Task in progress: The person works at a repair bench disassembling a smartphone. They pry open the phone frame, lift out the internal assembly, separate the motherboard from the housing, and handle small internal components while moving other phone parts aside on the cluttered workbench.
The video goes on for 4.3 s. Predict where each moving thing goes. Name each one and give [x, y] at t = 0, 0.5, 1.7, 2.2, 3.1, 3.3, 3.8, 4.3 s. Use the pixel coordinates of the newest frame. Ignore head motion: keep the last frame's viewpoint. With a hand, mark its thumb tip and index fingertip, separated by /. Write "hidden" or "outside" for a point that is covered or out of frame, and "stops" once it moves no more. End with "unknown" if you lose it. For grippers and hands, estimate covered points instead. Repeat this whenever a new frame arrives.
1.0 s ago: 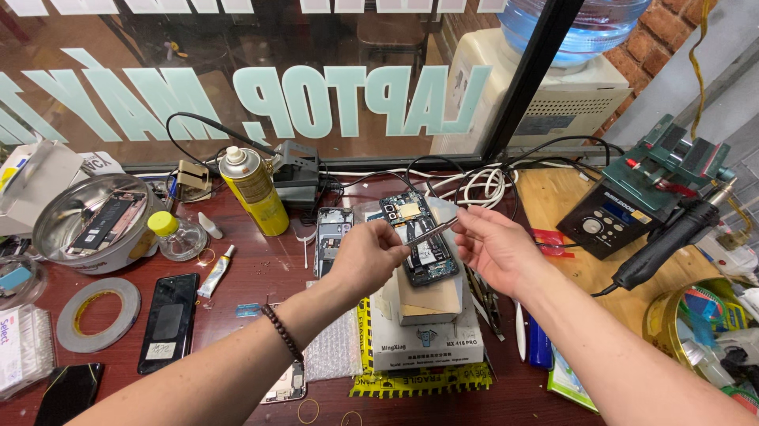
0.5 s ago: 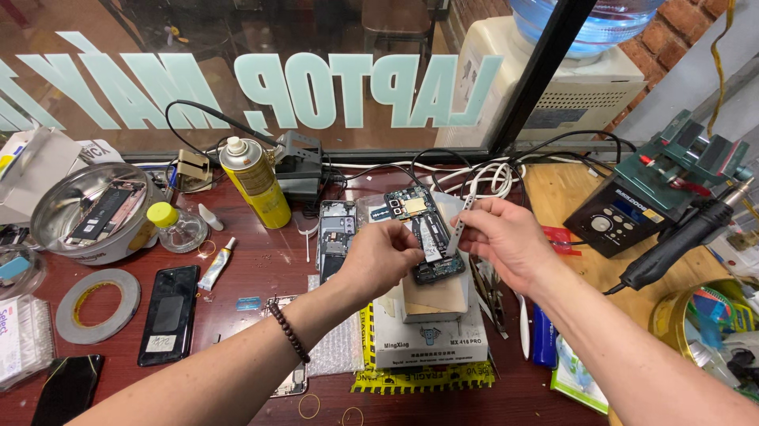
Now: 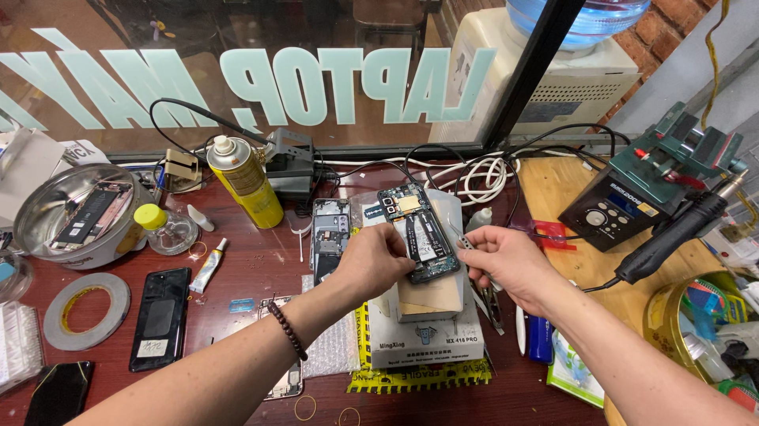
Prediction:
thin metal pry tool: [467, 247] [446, 228] [419, 231] stops
right hand: [461, 254]/[459, 251] [443, 239]/[451, 225] [420, 246]/[431, 237] [418, 242]/[427, 232] [422, 241]/[427, 227] [419, 240]/[427, 228] [424, 245]/[434, 220] [423, 247]/[435, 220]

